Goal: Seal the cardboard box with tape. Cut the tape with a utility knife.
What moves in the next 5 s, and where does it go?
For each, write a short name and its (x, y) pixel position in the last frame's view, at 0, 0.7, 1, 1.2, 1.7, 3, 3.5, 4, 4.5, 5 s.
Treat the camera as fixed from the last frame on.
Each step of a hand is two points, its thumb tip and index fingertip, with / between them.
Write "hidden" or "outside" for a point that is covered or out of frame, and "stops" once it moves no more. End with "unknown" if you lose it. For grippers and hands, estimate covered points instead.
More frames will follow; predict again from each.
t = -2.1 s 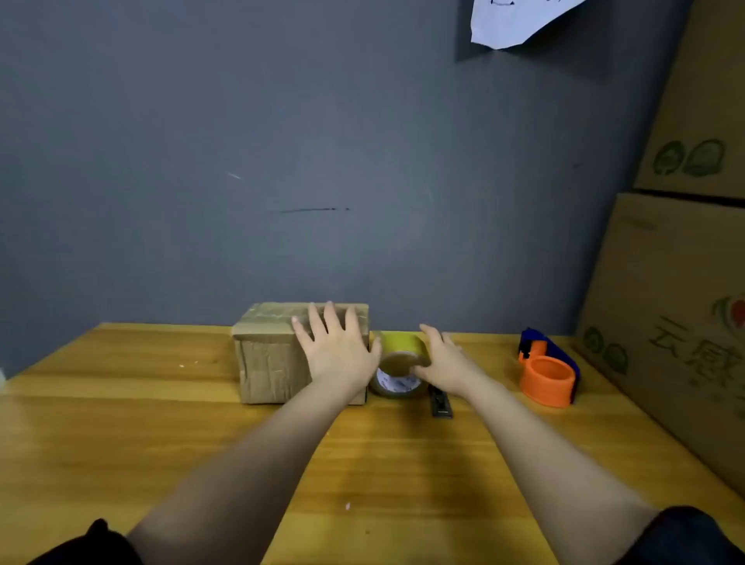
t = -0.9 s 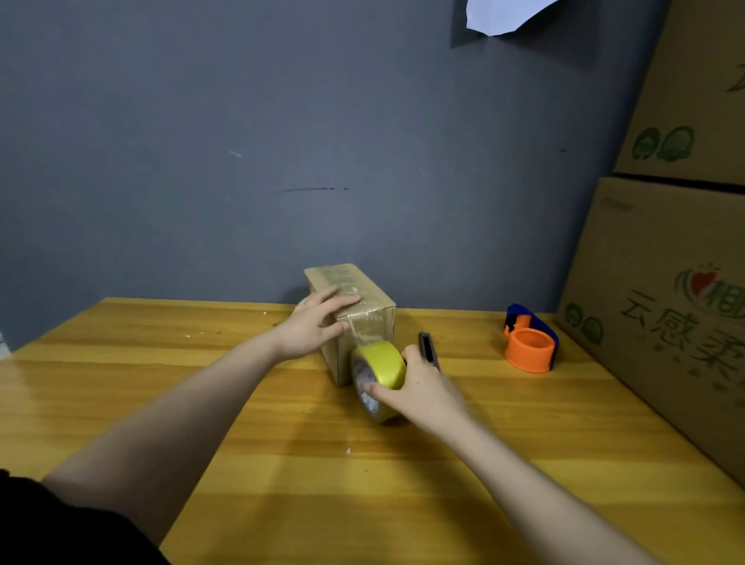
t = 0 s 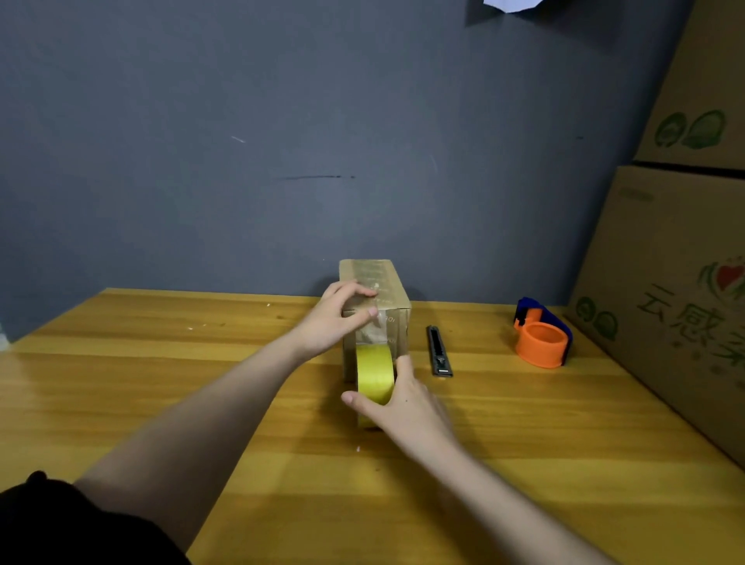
black and silver utility knife: (439, 351) (439, 351) (439, 351) (439, 351) (459, 355) (483, 381) (478, 382) (483, 400) (485, 396) (505, 396)
left hand: (376, 310)/(379, 295) (363, 295)/(369, 276) (450, 309)/(469, 301) (462, 350)/(453, 339) (454, 361)/(454, 362) (453, 387)/(463, 377) (451, 385)/(465, 379) (451, 385)/(462, 380) (452, 388)/(468, 381) (464, 402)/(477, 391)
right hand: (341, 390)/(387, 374) (445, 341)/(442, 350) (477, 339)/(467, 347) (477, 348)/(465, 351) (459, 362)/(456, 363) (448, 412)/(438, 391) (463, 394)/(456, 415) (454, 404)/(440, 395) (461, 394)/(455, 410) (477, 386)/(466, 393)

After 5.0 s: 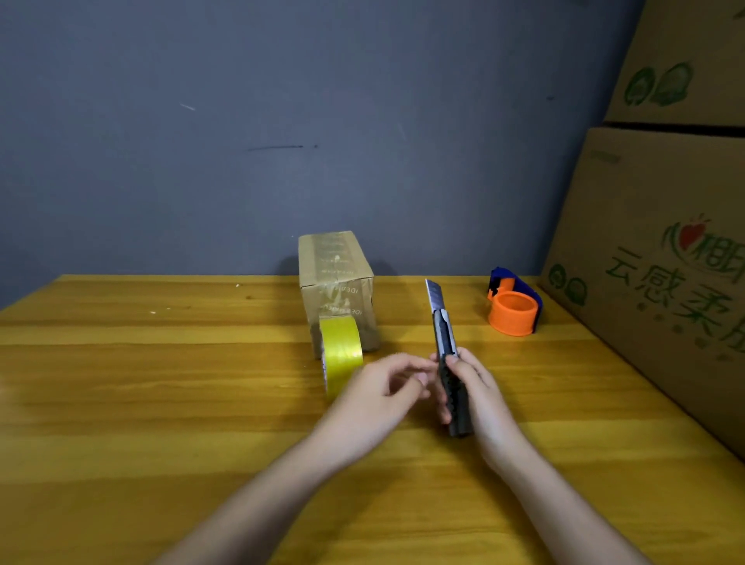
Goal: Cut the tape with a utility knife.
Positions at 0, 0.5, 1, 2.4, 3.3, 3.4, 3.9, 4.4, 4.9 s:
yellowish tape roll: (341, 355) (342, 359) (342, 358) (343, 362) (339, 372) (338, 374) (416, 395) (446, 374) (449, 369)
black and silver utility knife: (447, 359) (418, 349) (401, 350) (378, 315) (431, 342) (434, 347) (471, 355) (511, 370) (515, 373)
left hand: (426, 371)/(439, 359) (324, 314)/(301, 278) (335, 317)/(318, 269) (341, 328)/(318, 271) (334, 348)/(313, 291) (333, 355)/(332, 309) (430, 353)/(427, 354) (481, 435)/(482, 408) (487, 382)/(490, 353)
right hand: (443, 355)/(430, 363) (419, 339)/(400, 348) (403, 342)/(387, 353) (380, 316)/(382, 300) (434, 346)/(440, 335) (436, 353)/(441, 346) (463, 365)/(470, 353) (506, 372)/(520, 365) (510, 375)/(523, 362)

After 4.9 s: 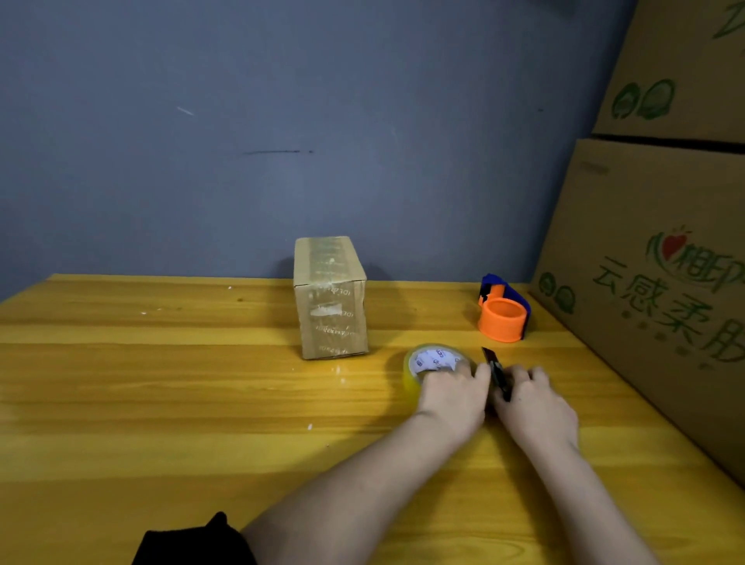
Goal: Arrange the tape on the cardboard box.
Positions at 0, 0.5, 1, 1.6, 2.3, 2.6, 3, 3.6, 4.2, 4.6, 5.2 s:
small cardboard box: (329, 295) (329, 295) (326, 297) (330, 326) stops
black and silver utility knife: (501, 379) (504, 388) (508, 397) stops
left hand: (473, 387)/(477, 359) (355, 304)/(347, 284) (298, 280)/(311, 261) (287, 309)/(312, 282) (319, 294)/(341, 292) (334, 313)/(338, 297) (334, 321)/(338, 296) (330, 337)/(336, 293) (338, 318)/(335, 297) (347, 339)/(335, 295) (334, 335)/(331, 291)
right hand: (496, 381)/(510, 368) (415, 302)/(416, 291) (355, 288)/(360, 264) (390, 337)/(388, 319) (346, 334)/(338, 353) (343, 335)/(339, 362) (342, 333)/(335, 360) (338, 344)/(343, 387) (338, 312)/(341, 290) (344, 319)/(344, 291) (341, 348)/(346, 294)

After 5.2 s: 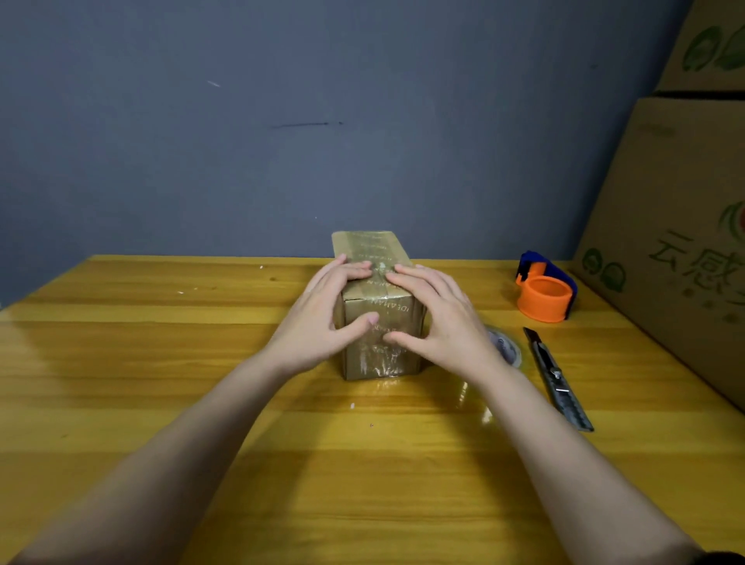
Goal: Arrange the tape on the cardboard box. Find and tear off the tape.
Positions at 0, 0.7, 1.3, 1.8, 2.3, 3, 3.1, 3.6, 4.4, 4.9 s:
small cardboard box: (378, 303) (375, 302) (372, 302) (373, 303) (376, 302) (378, 303) (378, 303) (376, 305) (361, 304) (362, 305)
left hand: (379, 314)/(372, 269) (376, 311)/(370, 270) (365, 293)/(370, 271) (373, 315)/(369, 269) (386, 304)/(370, 271) (393, 321)/(371, 269) (391, 328)/(370, 270) (383, 341)/(369, 269) (371, 338)/(312, 260) (407, 293)/(419, 251)
right hand: (384, 328)/(387, 272) (381, 310)/(388, 274) (376, 292)/(387, 275) (378, 306)/(387, 272) (396, 303)/(390, 271) (394, 307)/(390, 270) (392, 315)/(390, 270) (379, 332)/(387, 271) (363, 321)/(405, 255) (447, 297)/(456, 263)

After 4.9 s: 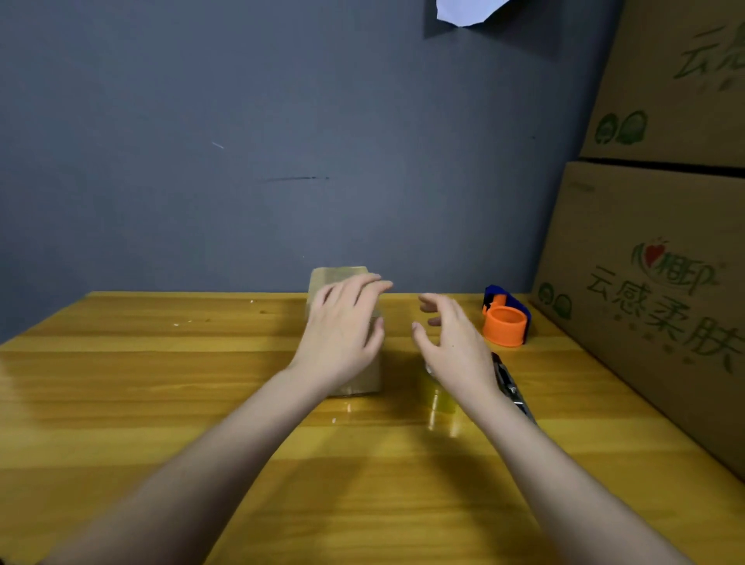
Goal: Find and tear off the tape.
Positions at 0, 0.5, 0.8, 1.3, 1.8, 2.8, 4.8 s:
yellowish tape roll: (442, 384) (442, 384) (449, 379) (448, 361) (457, 358) (452, 368) (455, 369)
left hand: (378, 316)/(388, 282) (451, 351)/(457, 328) (471, 407)/(453, 374) (468, 383)/(460, 368) (460, 374)/(465, 362) (445, 366)/(460, 346) (454, 367)/(476, 345)
right hand: (412, 320)/(419, 292) (480, 335)/(471, 329) (473, 344)/(465, 341) (468, 338)/(460, 317) stops

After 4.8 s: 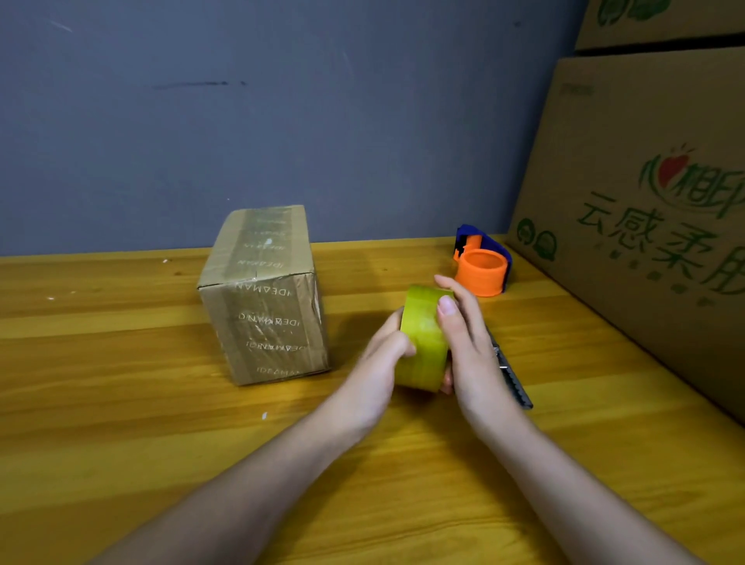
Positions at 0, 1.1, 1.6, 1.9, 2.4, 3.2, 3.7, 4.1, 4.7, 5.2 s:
yellowish tape roll: (425, 338) (401, 332) (404, 335) (405, 332) (403, 336) (398, 329) (414, 336) (396, 329) (405, 331) (403, 331)
left hand: (423, 335)/(451, 302) (426, 368)/(414, 311) (431, 369)/(418, 318) (426, 364)/(411, 309) (427, 369)/(418, 325) (423, 354)/(408, 314) (435, 349)/(423, 325) (420, 336)/(405, 322) (433, 346)/(410, 329) (433, 347)/(413, 327)
right hand: (441, 299)/(428, 272) (407, 329)/(407, 319) (410, 326)/(414, 321) (404, 330)/(406, 298) (411, 320)/(416, 319) (404, 331)/(404, 321) (438, 311)/(435, 307) (415, 328)/(412, 329) (433, 317)/(426, 285) (429, 312)/(433, 308)

